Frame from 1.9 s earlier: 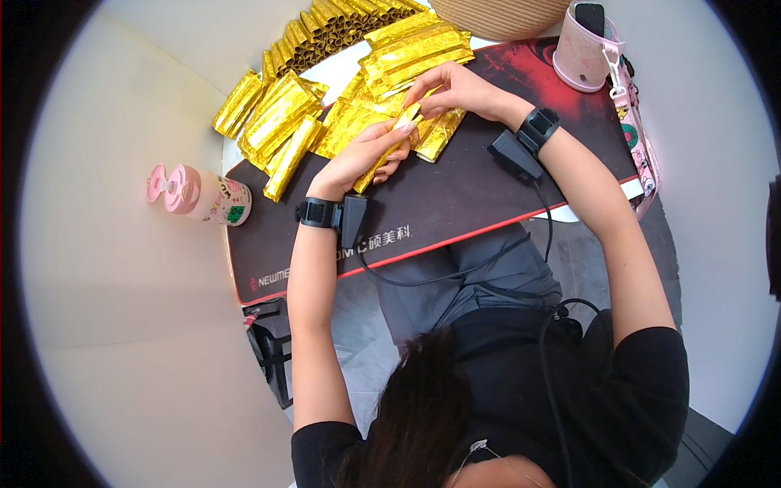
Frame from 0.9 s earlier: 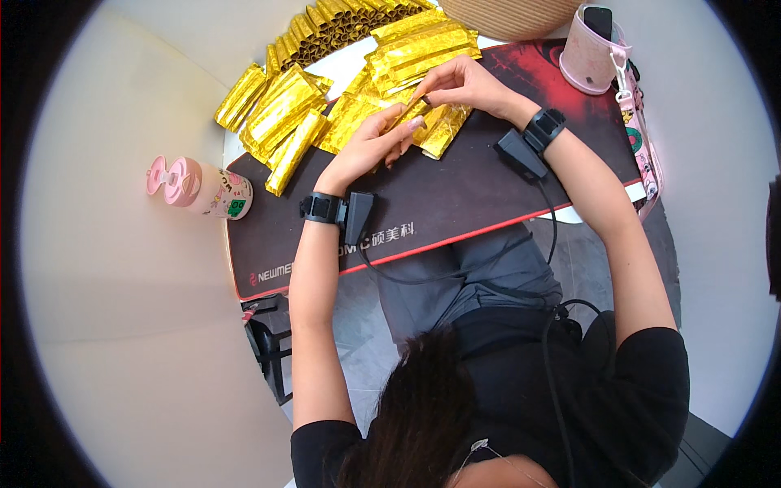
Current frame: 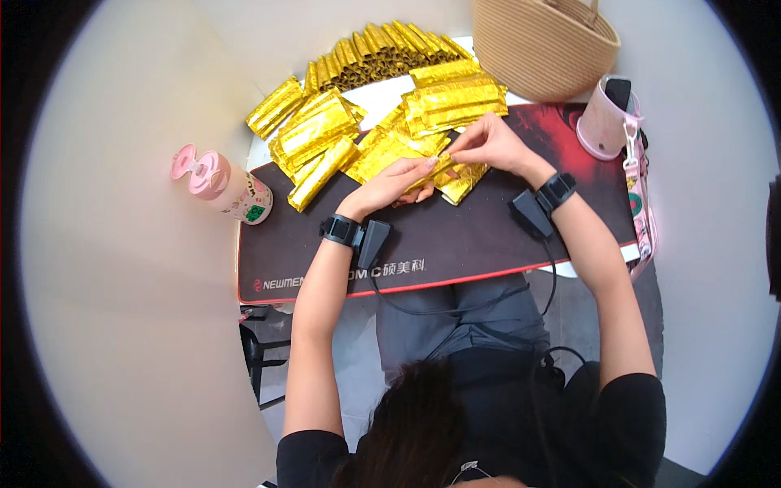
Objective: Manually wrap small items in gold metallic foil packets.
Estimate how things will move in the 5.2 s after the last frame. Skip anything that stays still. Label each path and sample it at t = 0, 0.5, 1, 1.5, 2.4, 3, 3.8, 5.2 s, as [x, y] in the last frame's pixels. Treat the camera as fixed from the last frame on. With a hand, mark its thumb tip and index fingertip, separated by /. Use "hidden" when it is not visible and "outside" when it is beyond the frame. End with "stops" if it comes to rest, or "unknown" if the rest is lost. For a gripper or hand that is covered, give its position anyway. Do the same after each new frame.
gold foil paper tube: [423, 177] [422, 167] [410, 18] [418, 30] hidden hidden hidden hidden
gold foil paper sheet: [464, 179] [464, 179] [464, 179] [464, 179] [464, 168] [480, 117] [448, 163] [436, 142]
left hand: [433, 161]/[448, 180] [427, 159]/[434, 164] [355, 113]/[395, 115] [372, 112]/[414, 123] [379, 113]/[415, 125] [394, 128]/[408, 127] [423, 145]/[426, 135] [415, 137]/[416, 130]
right hand: [455, 159]/[449, 153] [452, 153]/[445, 148] [448, 22]/[447, 20] [434, 36]/[433, 28] [489, 208]/[454, 148] [482, 124]/[480, 108] [460, 163]/[451, 141] [470, 149]/[462, 144]

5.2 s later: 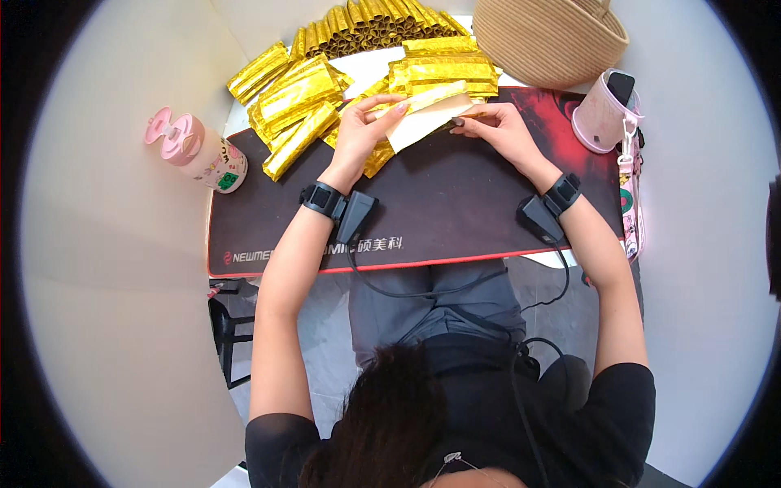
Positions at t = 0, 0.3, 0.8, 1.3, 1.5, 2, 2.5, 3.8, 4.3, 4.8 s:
gold foil paper sheet: [426, 116] [439, 126] [429, 164] [435, 157] [441, 161] [438, 169] [426, 137] [437, 109] [434, 102] [434, 113]
left hand: [404, 109]/[405, 102] [420, 124]/[422, 107] [420, 124]/[423, 116] [412, 116]/[417, 109] [412, 114]/[417, 112] [422, 126]/[424, 117] [396, 107]/[399, 100] [400, 112]/[403, 97] [398, 107]/[400, 91] [397, 108]/[396, 92]
right hand: [460, 127]/[452, 121] [462, 116]/[461, 100] [444, 143]/[444, 113] [460, 120]/[447, 112] [457, 120]/[447, 115] [447, 137]/[435, 125] [450, 182]/[423, 148] [466, 125]/[463, 99] [469, 115]/[468, 95] [475, 105]/[467, 95]

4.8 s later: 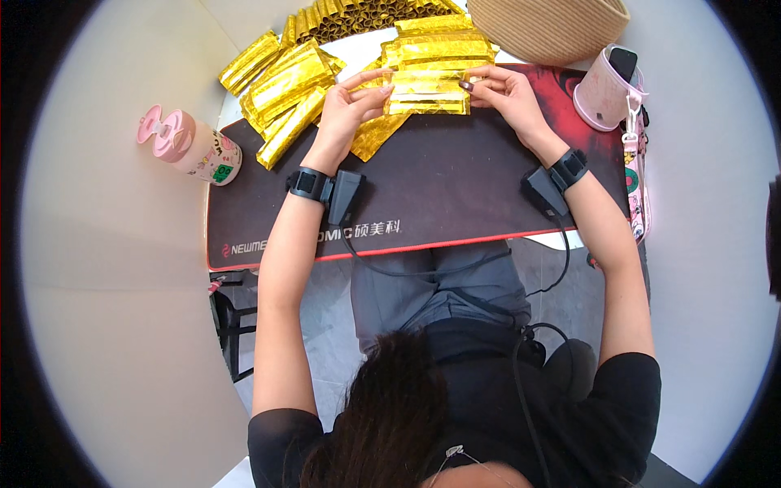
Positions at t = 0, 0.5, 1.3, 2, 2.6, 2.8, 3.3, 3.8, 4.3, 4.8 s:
gold foil paper sheet: [428, 93] [423, 101] [430, 98] [429, 90] [428, 109] [421, 111] [415, 111] [420, 117] [419, 119] [414, 117]
left hand: [390, 89]/[388, 73] [380, 92]/[384, 83] [394, 96]/[396, 81] [385, 96]/[392, 85] [403, 106]/[414, 95] [410, 109]/[418, 100] [408, 114]/[412, 104] [420, 123]/[421, 102] [420, 101]/[437, 104] [421, 99]/[438, 105]
right hand: [471, 83]/[463, 72] [469, 91]/[457, 82] [469, 90]/[457, 79] [475, 85]/[461, 78] [465, 100]/[450, 89] [459, 105]/[444, 94] [459, 107]/[444, 97] [455, 110]/[441, 101] [458, 108]/[456, 98] [455, 103]/[449, 95]

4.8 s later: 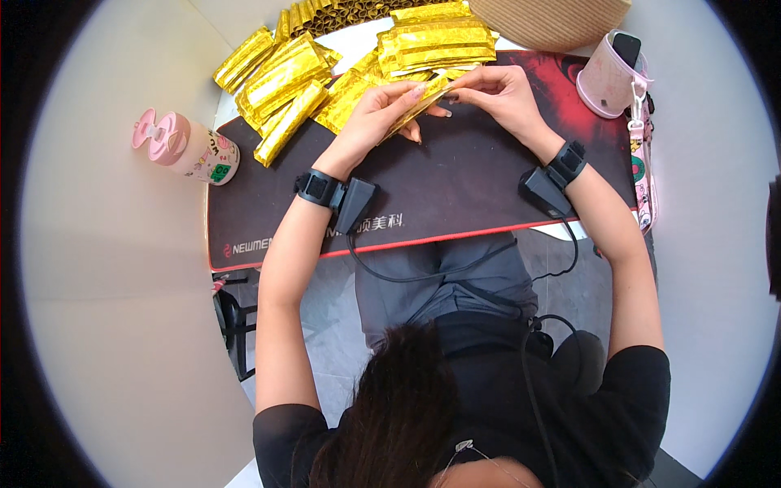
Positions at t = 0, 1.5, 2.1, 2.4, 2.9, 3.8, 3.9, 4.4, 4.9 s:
gold foil paper sheet: [414, 107] [410, 105] [412, 109] [415, 109] [415, 107] [417, 111] [421, 103] [420, 99] [400, 79]
left hand: [420, 88]/[438, 94] [425, 98]/[432, 82] [427, 100]/[433, 84] [428, 98]/[435, 84] [428, 101]/[434, 83] [428, 106]/[434, 91] [427, 100]/[432, 86] [421, 96]/[424, 85] [392, 75]/[404, 68]
right hand: [456, 92]/[450, 84] [456, 86]/[445, 82] [453, 89]/[444, 85] [454, 89]/[444, 85] [455, 88]/[445, 83] [453, 88]/[451, 88] [456, 83]/[454, 84] [457, 75]/[453, 75] [454, 84]/[445, 80]

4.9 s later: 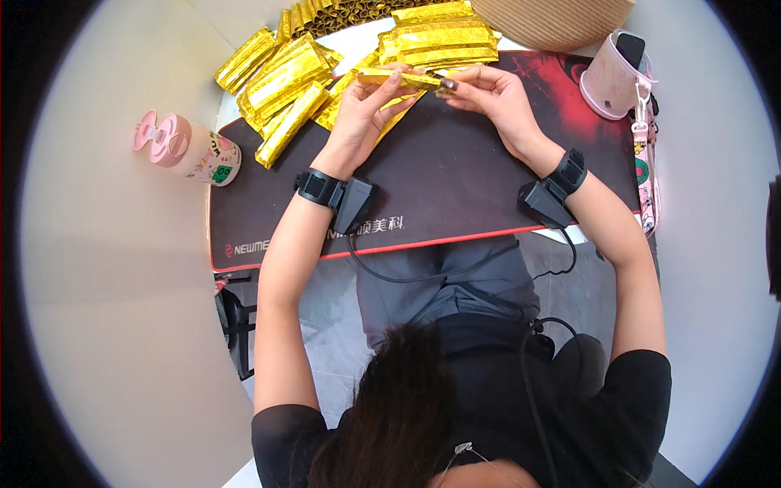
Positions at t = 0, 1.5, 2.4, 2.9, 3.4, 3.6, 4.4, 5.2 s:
gold foil paper sheet: [402, 79] [421, 132] [413, 137] [417, 139] [420, 105] [421, 108] [421, 114] [422, 124]
left hand: [393, 76]/[405, 68] [444, 120]/[451, 132] [432, 121]/[418, 143] [440, 120]/[450, 138] [422, 99]/[431, 123] [419, 97]/[426, 124] [425, 102]/[427, 129] [434, 115]/[424, 140]
right hand: [455, 84]/[447, 81] [462, 99]/[445, 92] [465, 113]/[439, 93] [461, 116]/[448, 105] [462, 85]/[444, 81] [465, 84]/[444, 82] [459, 97]/[442, 93] [458, 118]/[451, 116]

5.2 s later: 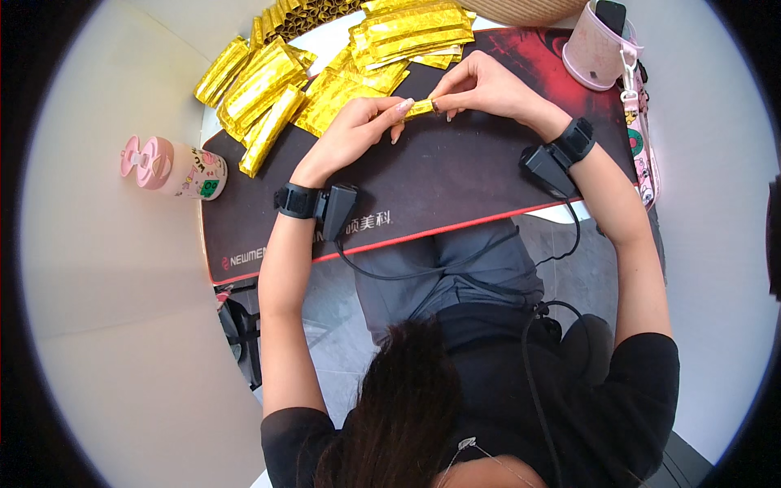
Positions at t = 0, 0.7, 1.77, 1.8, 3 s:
gold foil paper sheet: [400, 115] [395, 117] [381, 113] [380, 113] outside
left hand: [411, 105]/[405, 131] [408, 106]/[410, 127] [385, 90]/[395, 124] [390, 92]/[401, 122] [374, 63]/[394, 58]
right hand: [437, 104]/[431, 103] [435, 104]/[425, 100] [427, 101]/[403, 81] [429, 101]/[407, 83] outside

